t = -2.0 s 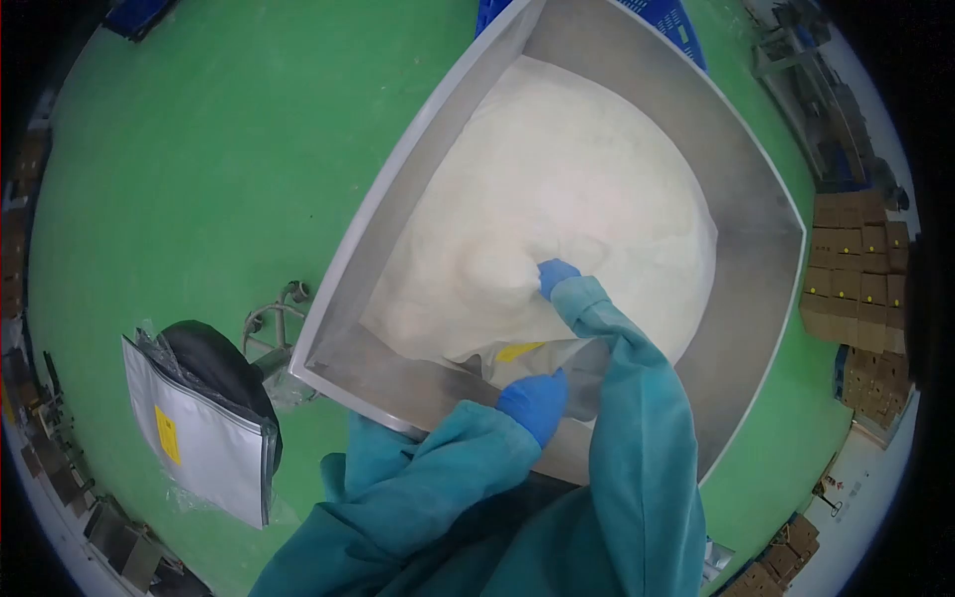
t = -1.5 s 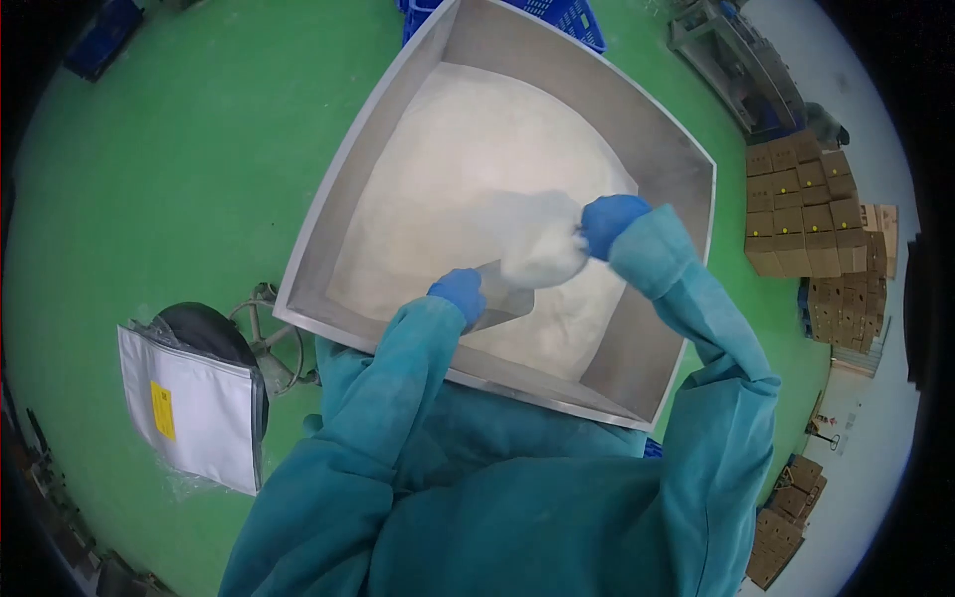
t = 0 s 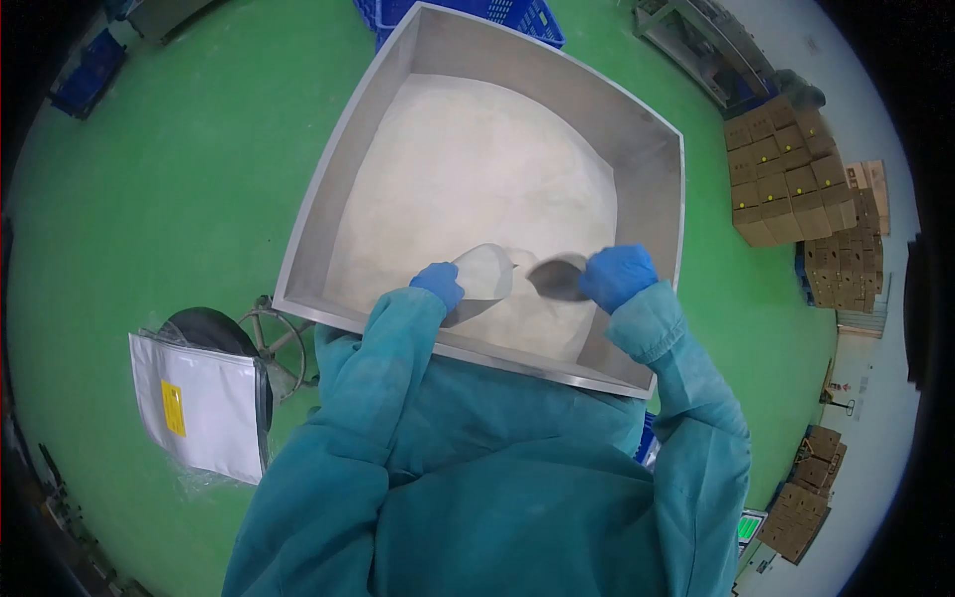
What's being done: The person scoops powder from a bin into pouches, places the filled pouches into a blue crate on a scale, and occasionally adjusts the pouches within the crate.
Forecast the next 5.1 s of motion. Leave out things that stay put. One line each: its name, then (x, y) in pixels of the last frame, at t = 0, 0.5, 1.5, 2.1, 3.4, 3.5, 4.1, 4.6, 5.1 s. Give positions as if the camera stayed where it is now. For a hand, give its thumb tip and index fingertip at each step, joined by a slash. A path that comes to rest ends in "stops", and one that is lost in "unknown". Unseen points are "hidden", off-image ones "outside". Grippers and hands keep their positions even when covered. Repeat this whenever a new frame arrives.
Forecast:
metal scoop: (558, 278) (574, 320) stops
silver foil pouch: (479, 282) (504, 279) (748, 591) (686, 594) (661, 544) (659, 543) (673, 586) (667, 530) (642, 534)
left hand: (454, 289)/(452, 277) (446, 284)/(449, 283) (523, 358)/(532, 323) (542, 364)/(545, 343) (629, 484)/(628, 451) (634, 485)/(632, 452) (327, 368)/(320, 351) (259, 433)/(246, 430) (232, 411)/(225, 412)
right hand: (586, 283)/(596, 278) (539, 284)/(540, 284) (710, 567)/(706, 558) (706, 580)/(709, 578) (655, 551)/(645, 538) (646, 554)/(643, 545) (641, 534)/(654, 523) (687, 542)/(686, 541) (695, 530)/(690, 529)

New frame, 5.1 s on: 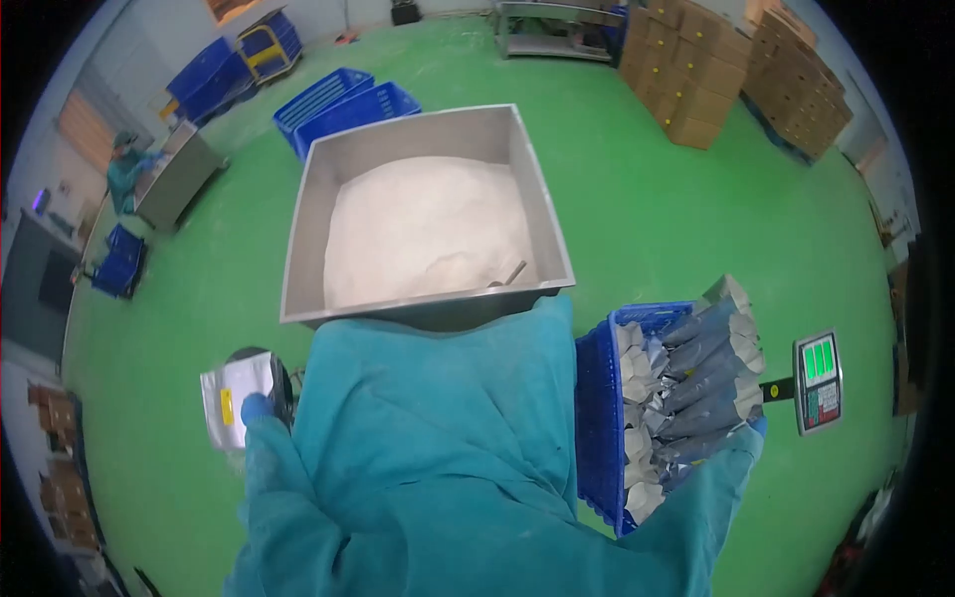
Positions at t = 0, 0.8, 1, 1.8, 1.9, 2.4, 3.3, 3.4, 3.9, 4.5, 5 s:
metal scoop: (507, 278) (507, 278) (507, 278) (507, 278) (507, 278) (507, 278) (377, 235) (379, 233) (387, 220) (391, 214) (388, 264)
silver foil pouch: (239, 398) (224, 351) (313, 309) (435, 264) (419, 255) (377, 252) (350, 271) (350, 270) (376, 263) (371, 270) (363, 253)
left hand: (265, 398)/(262, 403) (247, 366)/(239, 366) (310, 325)/(301, 325) (410, 292)/(408, 294) (409, 268)/(408, 271) (380, 273)/(380, 269) (387, 277)/(388, 278) (386, 278)/(386, 281) (380, 267)/(381, 268) (394, 290)/(394, 284) (381, 275)/(380, 269)
right hand: (767, 407)/(762, 410) (386, 290)/(381, 290) (372, 329)/(379, 329) (418, 267)/(417, 260) (409, 253)/(408, 246) (484, 252)/(494, 246) (382, 242)/(388, 242) (392, 252)/(397, 251) (401, 201)/(402, 196) (396, 204)/(401, 198) (407, 251)/(411, 250)

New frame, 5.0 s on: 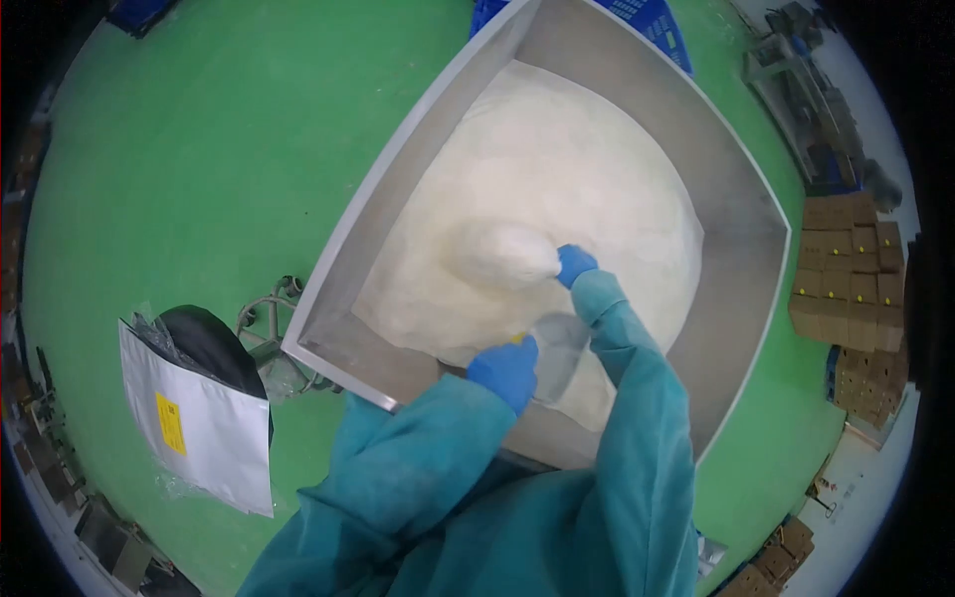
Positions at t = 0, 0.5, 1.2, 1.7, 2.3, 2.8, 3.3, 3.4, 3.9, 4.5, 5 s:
metal scoop: (510, 254) (564, 326) (489, 250) (597, 283) (667, 298) (578, 304) (619, 365) (654, 381) (625, 392) stops
silver foil pouch: (545, 355) (550, 344) (486, 368) (549, 355) (541, 383) (537, 388) (555, 375) (556, 380) (594, 407) (612, 533) outside
left hand: (527, 372)/(527, 340) (538, 348)/(526, 334) (556, 420)/(556, 413) (529, 358)/(529, 338) (524, 407)/(527, 392) (526, 393)/(532, 379) (535, 371)/(538, 346) (533, 375)/(539, 352) (524, 417)/(525, 410) (643, 574)/(650, 562) (584, 563)/(604, 540)
right hand: (552, 264)/(555, 262) (596, 337)/(601, 327) (489, 274)/(491, 266) (660, 299)/(662, 291) (715, 352)/(712, 337) (606, 316)/(612, 322) (662, 409)/(677, 404) (688, 431)/(697, 431) (631, 447)/(633, 439) (626, 538)/(636, 522) unknown

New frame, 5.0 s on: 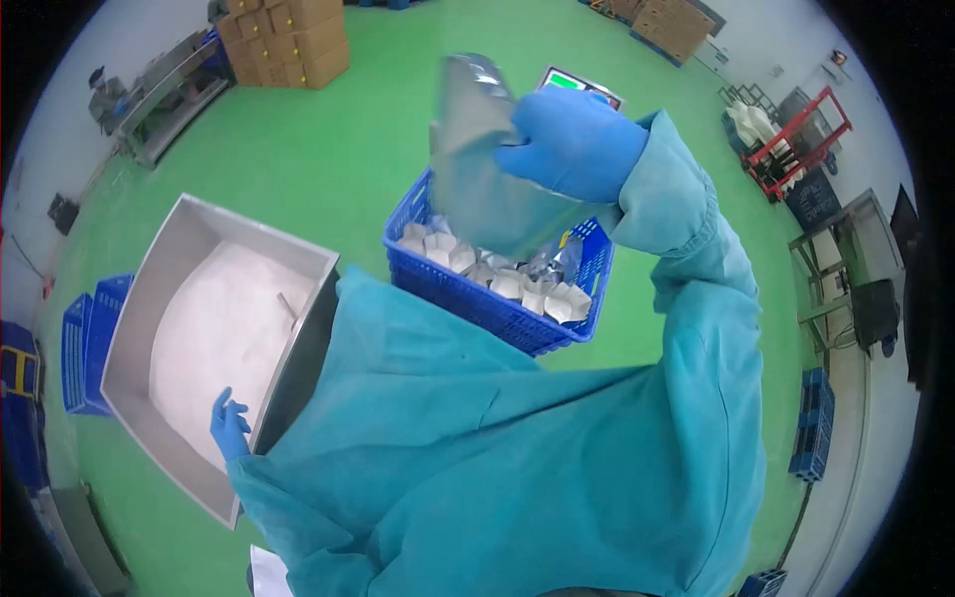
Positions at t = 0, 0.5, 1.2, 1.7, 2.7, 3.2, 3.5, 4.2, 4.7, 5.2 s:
silver foil pouch: (489, 161) (586, 222) (588, 232) (580, 228) (572, 231) stops
silver foil pouch: (269, 573) (269, 573) (269, 573) (269, 573) (269, 573) (269, 554) (306, 446) (320, 592) (294, 583) (260, 523)
left hand: (232, 404)/(228, 390) (254, 401)/(252, 391) (454, 282)/(420, 284) (457, 281)/(425, 284) (268, 535)/(266, 540) (276, 518)/(279, 525) (292, 433)/(295, 437) (304, 591)/(308, 596) (284, 592)/(278, 589) (254, 519)/(237, 519)
right hand: (511, 154)/(530, 147) (584, 187)/(588, 185) (598, 248)/(590, 247) (591, 243)/(584, 247) (409, 327)/(406, 316) (364, 377)/(356, 364) (292, 400)/(292, 404) (279, 568)/(274, 562) (285, 591)/(281, 583) (258, 527)/(264, 527)

